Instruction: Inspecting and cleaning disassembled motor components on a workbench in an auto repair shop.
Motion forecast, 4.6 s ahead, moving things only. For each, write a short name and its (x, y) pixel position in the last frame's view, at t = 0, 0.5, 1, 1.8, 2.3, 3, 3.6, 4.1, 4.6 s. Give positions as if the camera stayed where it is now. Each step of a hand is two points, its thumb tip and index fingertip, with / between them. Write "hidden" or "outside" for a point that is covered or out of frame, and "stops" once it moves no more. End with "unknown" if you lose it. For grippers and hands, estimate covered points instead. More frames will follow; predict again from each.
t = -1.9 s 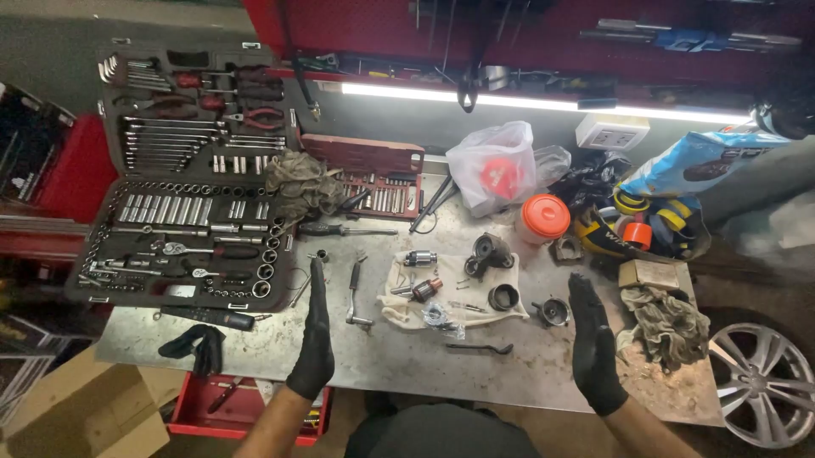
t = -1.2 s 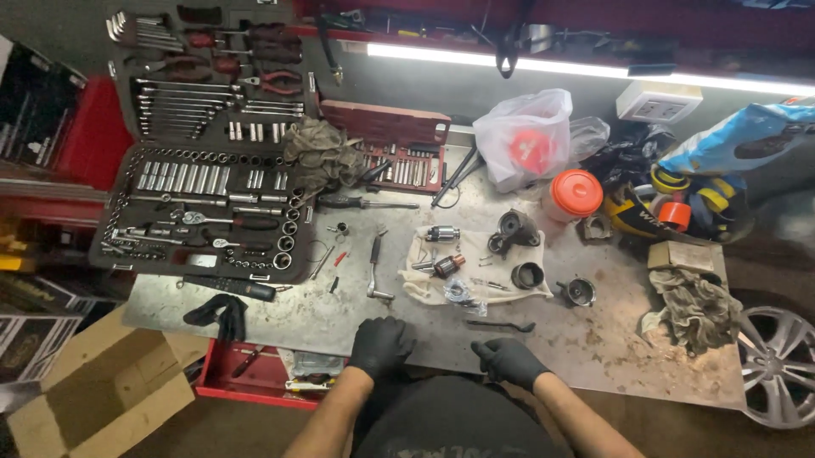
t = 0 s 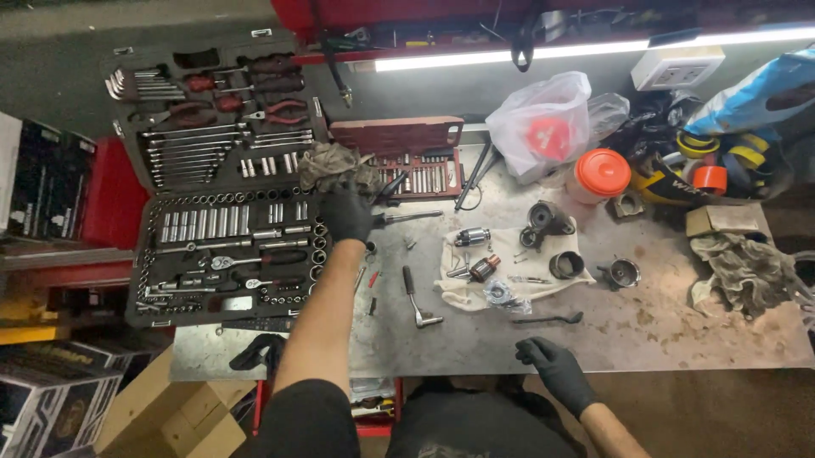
cylindrical metal motor housing: (567, 265) (567, 265) (567, 265) (567, 265) (567, 265) (565, 261) (571, 267) (580, 269) (583, 247)
small black wire brush: (548, 319) (548, 319) (548, 319) (548, 319) (548, 319) (548, 319) (548, 319) (548, 319) (567, 325)
long stained off-white rag: (719, 282) (719, 282) (728, 272) (700, 356) (726, 277) (604, 295) (560, 315) (563, 332) (525, 340)
left hand: (358, 198)/(349, 180) (343, 193)/(329, 191) (545, 321)/(543, 294) (676, 336)/(693, 330) (606, 324)/(607, 311) (596, 270)/(588, 262) (565, 308)/(551, 295) (596, 328)/(578, 341) (571, 337)/(565, 327)
right hand: (527, 343)/(517, 350) (576, 330)/(563, 339) (699, 273)/(729, 286) (742, 365)/(708, 338) outside/(812, 248) (600, 273)/(595, 256) (589, 282)/(587, 250) (598, 286)/(594, 248) (605, 268)/(592, 219)

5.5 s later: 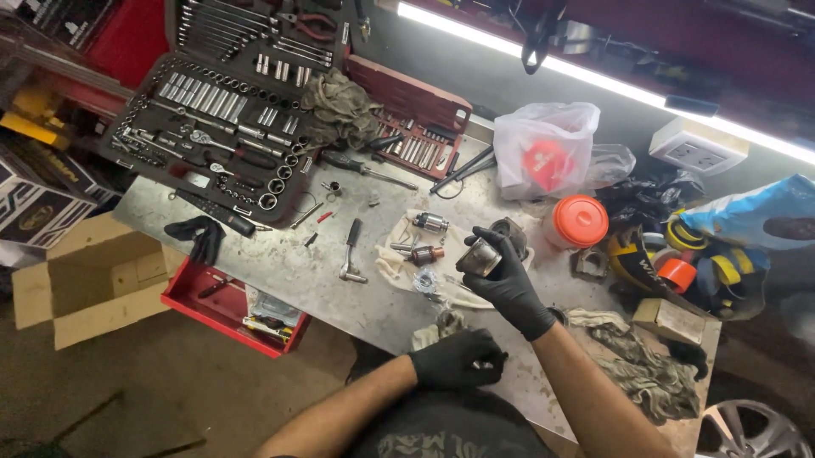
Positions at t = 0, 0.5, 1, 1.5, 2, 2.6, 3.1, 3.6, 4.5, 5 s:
cylindrical metal motor housing: (479, 258) (488, 265) (452, 278) (407, 252) (395, 224) (399, 238) (388, 237) (396, 232) (391, 234) (399, 225)
small black wire brush: (486, 364) (439, 281) (376, 261) (308, 239) (323, 187) (334, 186) (325, 184) (330, 191) (320, 185) (324, 185)
left hand: (499, 374)/(493, 373) (441, 282)/(439, 284) (450, 281)/(453, 275) (376, 251)/(369, 257) (379, 220)/(366, 218) (397, 221)/(381, 222) (372, 215)/(365, 208) (389, 222)/(373, 224) (376, 205)/(359, 216) (387, 216)/(370, 225)
right hand: (464, 274)/(473, 232) (467, 283)/(487, 233) (435, 304)/(449, 242) (386, 268)/(398, 227) (374, 236)/(392, 199) (366, 248)/(392, 215) (367, 245)/(393, 211) (368, 247)/(393, 214) (368, 243)/(394, 211) (378, 233)/(398, 204)

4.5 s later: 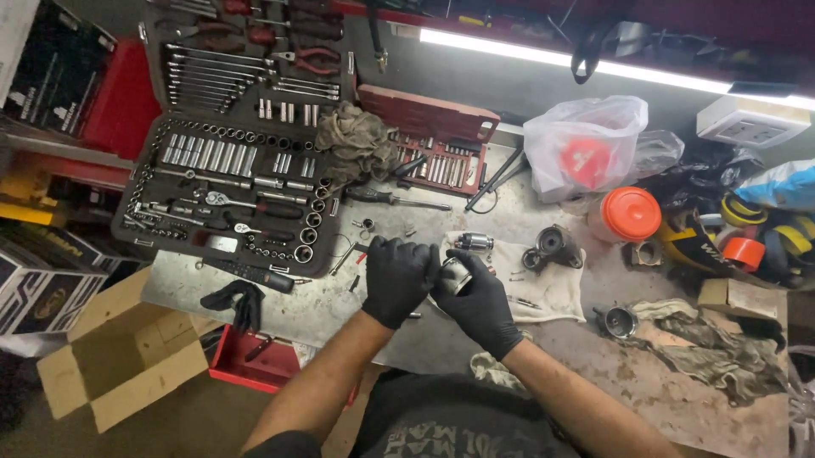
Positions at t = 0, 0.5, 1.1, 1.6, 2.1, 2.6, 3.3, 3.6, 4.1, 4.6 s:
cylindrical metal motor housing: (453, 275) (462, 265) (464, 258) (469, 257) (467, 263) (468, 272) (482, 265) (480, 265) (473, 265) (469, 271)
small black wire brush: (395, 258) (404, 260) (396, 244) (400, 251) (404, 242) (421, 263) (410, 257) (409, 251) (401, 238) (407, 246)
left hand: (437, 251)/(420, 267) (453, 261)/(436, 275) (442, 235)/(425, 254) (453, 250)/(432, 268) (433, 233)/(427, 250) (458, 277)/(455, 282) (463, 280)/(450, 272) (457, 273)/(453, 271) (446, 262)/(438, 252) (457, 262)/(448, 262)
right hand: (433, 291)/(451, 249) (443, 279)/(455, 242) (441, 266)/(462, 227) (445, 268)/(464, 224) (444, 273)/(466, 222) (445, 278)/(457, 233) (464, 275)/(483, 234) (454, 281)/(480, 237) (446, 275)/(468, 224) (450, 290)/(461, 229)

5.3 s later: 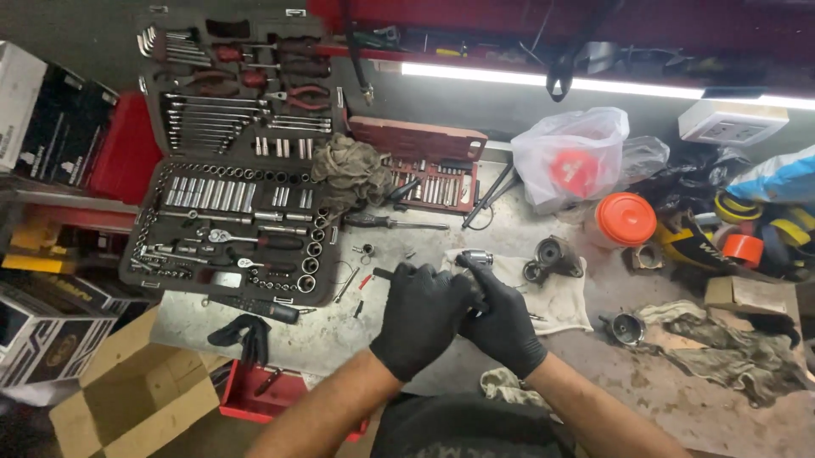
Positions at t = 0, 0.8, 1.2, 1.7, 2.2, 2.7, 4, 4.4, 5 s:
cylindrical metal motor housing: (472, 298) (464, 312) (451, 307) (477, 292) (487, 276) (478, 278) (449, 301) (447, 295) (449, 302)
small black wire brush: (414, 285) (409, 290) (390, 269) (448, 296) (442, 279) (414, 303) (393, 307) (393, 303) (405, 298)
left hand: (465, 296)/(459, 297) (454, 297)/(455, 273) (422, 270)/(411, 269) (479, 312)/(458, 293) (480, 311)/(468, 274) (475, 301)/(461, 285) (455, 315)/(440, 303) (449, 314)/(445, 282) (457, 326)/(453, 296)
right hand: (456, 312)/(458, 252) (449, 313)/(448, 266) (431, 326)/(441, 267) (474, 306)/(471, 250) (474, 304)/(485, 243) (470, 306)/(481, 250) unknown

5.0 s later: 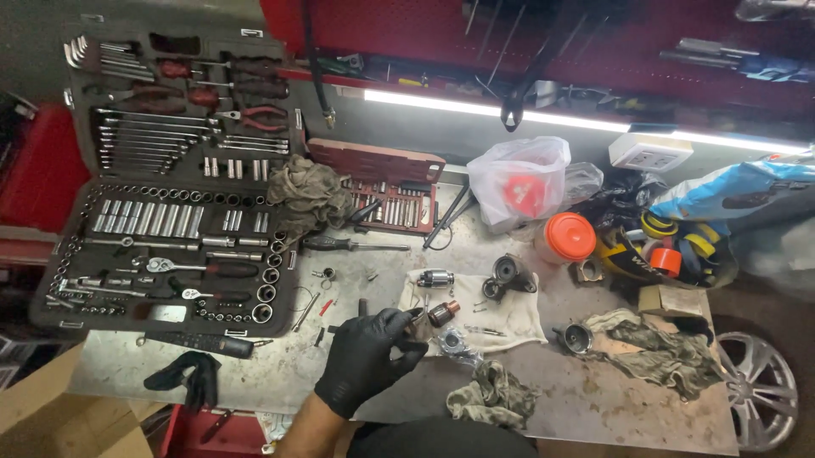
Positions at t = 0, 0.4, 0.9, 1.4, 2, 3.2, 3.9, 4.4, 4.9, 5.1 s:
cylindrical metal motor housing: (414, 326) (443, 342) (469, 323) (464, 324) (468, 318) (463, 319) (467, 332) (461, 335) (453, 331) (450, 333)
small black wire brush: (369, 324) (391, 325) (422, 327) (399, 330) (399, 334) (398, 301) (408, 311) (406, 300) (401, 285) (399, 285)
left hand: (422, 350)/(417, 319) (456, 357)/(437, 347) (436, 332)/(426, 318) (445, 332)/(444, 334) (435, 332)/(443, 325) (450, 300)/(431, 307) (447, 320)/(436, 315) (449, 308)/(439, 315) (455, 303)/(439, 306) (460, 310)/(436, 309)

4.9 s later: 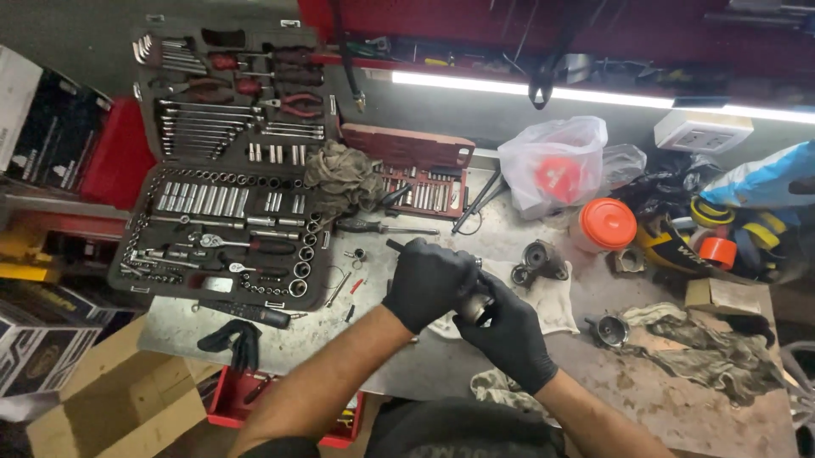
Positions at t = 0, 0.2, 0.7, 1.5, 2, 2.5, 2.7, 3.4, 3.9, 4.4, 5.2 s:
small black wire brush: (424, 261) (422, 261) (415, 262) (412, 269) (440, 302) (416, 293) (411, 291) (415, 301) (426, 316) (433, 308) (422, 312)
left hand: (477, 279)/(461, 282) (482, 286)/(457, 285) (462, 274)/(450, 281) (467, 284)/(445, 285) (480, 319)/(463, 311) (456, 295)/(445, 294) (454, 284)/(440, 277) (459, 309)/(460, 301) (457, 313)/(471, 294) (473, 310)/(479, 294) (461, 305)/(458, 301)
right hand: (461, 319)/(469, 283) (464, 321)/(469, 289) (463, 313)/(474, 273) (460, 320)/(472, 279) (457, 322)/(482, 267) (462, 304)/(478, 253) (464, 302)/(484, 262) (466, 305)/(486, 273) (466, 305)/(483, 275) (471, 308)/(483, 274) (464, 308)/(478, 259)

